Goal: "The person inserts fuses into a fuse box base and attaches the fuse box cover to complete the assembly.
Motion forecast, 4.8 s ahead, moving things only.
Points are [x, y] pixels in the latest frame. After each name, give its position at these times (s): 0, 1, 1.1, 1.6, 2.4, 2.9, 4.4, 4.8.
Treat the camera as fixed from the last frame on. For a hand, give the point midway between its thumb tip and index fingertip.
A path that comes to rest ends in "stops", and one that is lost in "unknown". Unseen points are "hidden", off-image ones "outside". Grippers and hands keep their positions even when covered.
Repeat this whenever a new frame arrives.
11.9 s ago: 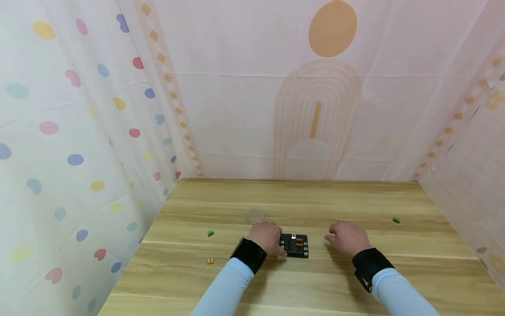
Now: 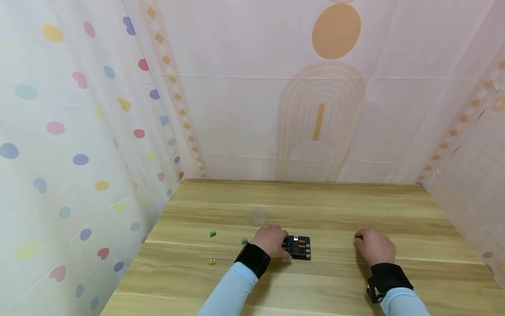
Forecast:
right hand: [343, 238] [329, 243] [327, 243] [321, 242] [310, 241] [303, 244] [291, 247] unknown

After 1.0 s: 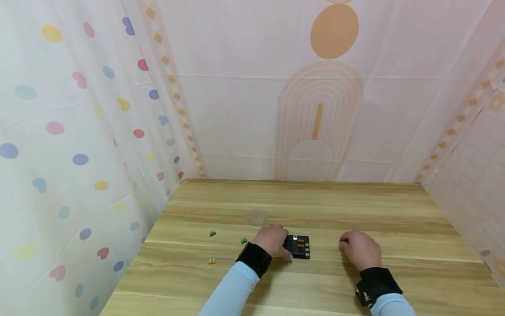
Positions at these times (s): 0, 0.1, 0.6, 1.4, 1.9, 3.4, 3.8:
right hand: [328, 242] [326, 242] [320, 241] [309, 241] [302, 243] [290, 246] unknown

